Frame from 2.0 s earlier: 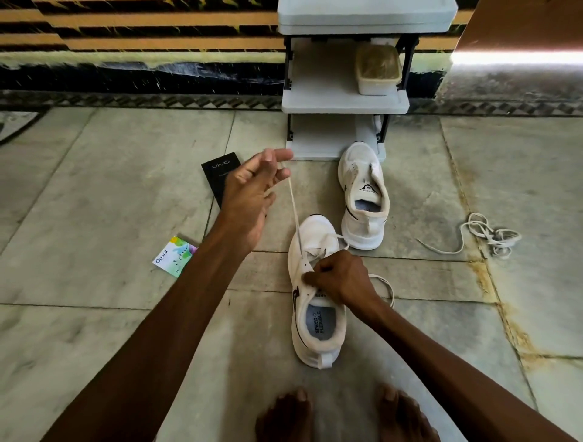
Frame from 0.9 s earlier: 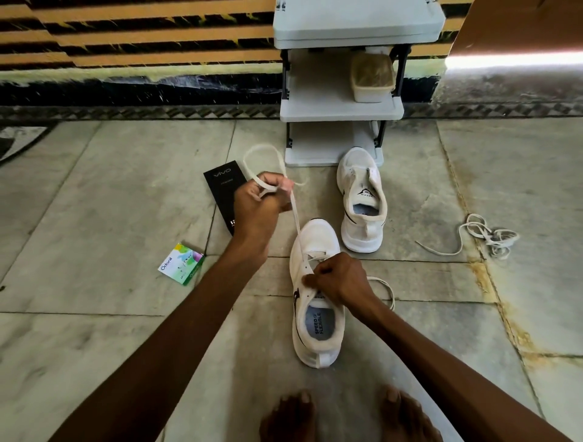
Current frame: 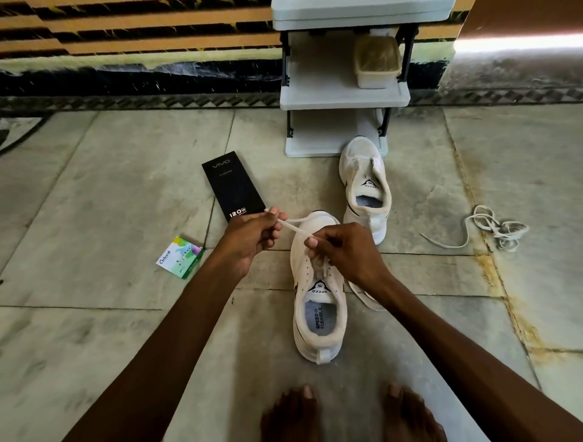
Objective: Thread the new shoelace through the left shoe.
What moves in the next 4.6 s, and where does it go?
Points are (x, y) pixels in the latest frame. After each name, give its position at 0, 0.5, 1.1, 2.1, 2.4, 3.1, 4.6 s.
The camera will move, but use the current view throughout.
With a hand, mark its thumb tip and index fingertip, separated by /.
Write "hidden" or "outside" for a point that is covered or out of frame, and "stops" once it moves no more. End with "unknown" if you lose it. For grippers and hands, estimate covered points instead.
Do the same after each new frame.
white shoelace: (296, 229) (322, 248) (318, 251) (330, 257) (330, 258) (335, 263) (356, 258)
left hand: (277, 210)/(287, 218) (280, 226)/(267, 210) (315, 251)/(316, 246) (331, 259)/(332, 260) (327, 262)/(329, 262) (334, 261)/(328, 264) (328, 269)/(328, 254)
right hand: (311, 239)/(310, 251) (336, 240)/(325, 239) (318, 280)/(332, 255) (341, 268)/(336, 265) (344, 271)/(336, 264) (342, 276)/(330, 266) (394, 199)/(391, 197)

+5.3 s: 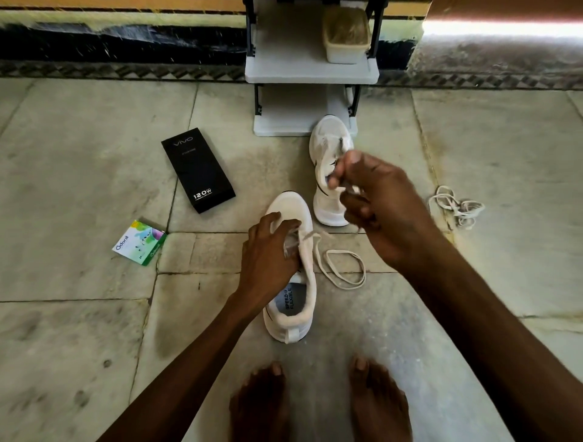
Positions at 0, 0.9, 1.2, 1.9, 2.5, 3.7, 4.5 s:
white shoelace: (323, 242) (320, 255) (326, 262) (324, 255) (306, 194) (292, 193) (288, 232)
left hand: (299, 253)/(297, 219) (282, 240)/(287, 220) (283, 239)/(284, 215) (285, 236)/(290, 220) (291, 171)/(297, 175) (278, 212)/(300, 232) (274, 216)/(281, 227)
right hand: (345, 156)/(334, 178) (343, 279)/(353, 288) (330, 232)/(336, 235) (314, 226)/(322, 236) (330, 229)/(323, 221) (303, 164)/(295, 159) (279, 218)/(282, 185)

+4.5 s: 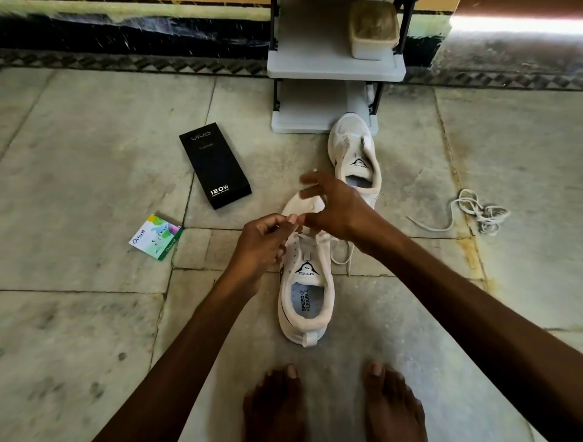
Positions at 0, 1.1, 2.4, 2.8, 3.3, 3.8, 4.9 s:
white shoelace: (309, 232) (304, 229) (298, 235) (270, 215) (303, 238) (276, 192) (282, 213)
left hand: (295, 216)/(301, 227) (310, 247)/(292, 229) (285, 239)/(288, 233) (213, 155)/(207, 138) (275, 237)/(288, 238) (244, 156)/(250, 157) (272, 198)/(282, 203)
right hand: (300, 218)/(303, 184) (314, 225)/(311, 227) (302, 241)/(304, 229) (296, 248)/(320, 219) (299, 252)/(323, 228) (300, 253)/(327, 225) (303, 254)/(331, 237)

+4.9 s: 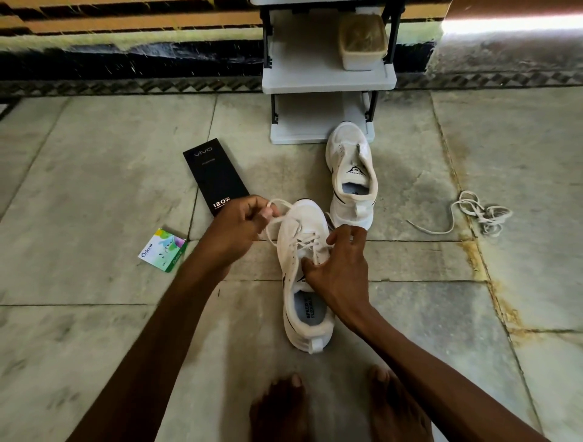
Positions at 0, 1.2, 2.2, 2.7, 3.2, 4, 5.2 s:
white shoelace: (278, 223) (316, 248) (314, 243) (340, 242) (317, 247) (358, 198) (316, 251)
left hand: (268, 209)/(277, 213) (302, 247)/(315, 238) (314, 250)/(306, 212) (302, 264)/(300, 220) (308, 257)/(305, 227) (305, 260)/(305, 234) (295, 253)/(292, 228)
right hand: (302, 262)/(328, 244) (321, 261)/(324, 258) (326, 253)/(321, 254) (361, 211)/(358, 216) (326, 255)/(337, 274) (379, 107)/(389, 115) (329, 255)/(334, 247)

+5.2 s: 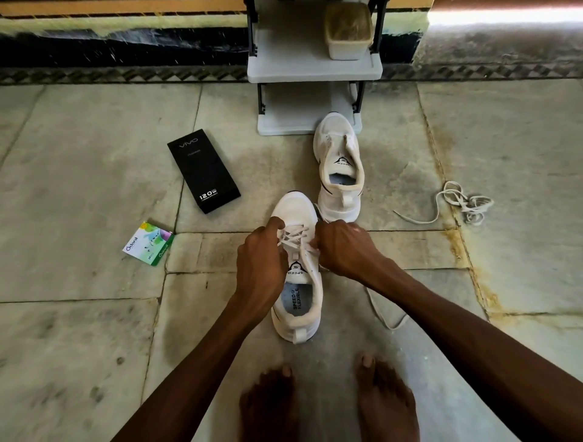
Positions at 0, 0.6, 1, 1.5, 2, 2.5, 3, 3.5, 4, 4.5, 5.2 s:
white shoelace: (303, 242) (303, 243) (307, 243) (305, 236) (321, 236) (316, 196) (331, 228) (321, 229) (299, 233) stops
left hand: (283, 244)/(279, 219) (282, 245)/(274, 224) (283, 246)/(277, 223) (294, 245)/(294, 222) (312, 221)/(312, 220) (297, 152)/(298, 170) (308, 204)/(297, 175) (311, 231)/(306, 216) (288, 243)/(279, 231) (272, 251)/(274, 237) (276, 245)/(282, 241)
right hand: (316, 246)/(322, 238) (316, 251)/(323, 249) (318, 252)/(322, 248) (312, 238)/(329, 252) (322, 195)/(318, 219) (354, 237)/(359, 245) (341, 227)/(337, 224) (315, 231)/(317, 225) (296, 240)/(293, 239) (289, 245)/(290, 244) (287, 246)/(293, 247)

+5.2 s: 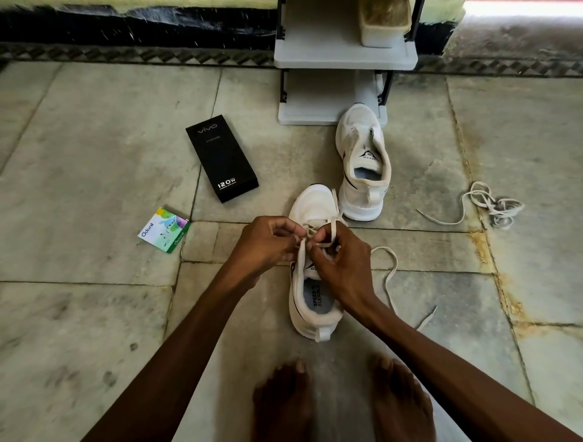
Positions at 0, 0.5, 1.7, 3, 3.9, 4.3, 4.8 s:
left hand: (298, 239)/(304, 235) (302, 238)/(304, 239) (289, 194)/(296, 211) (327, 250)/(329, 248) (332, 246)/(332, 247) (330, 246)/(337, 252) (335, 258)/(333, 252)
right hand: (310, 241)/(316, 242) (310, 240)/(317, 240) (307, 256)/(337, 215) (339, 261)/(340, 258) (334, 255)/(332, 251) (327, 263)/(333, 252) (332, 251)/(334, 252)

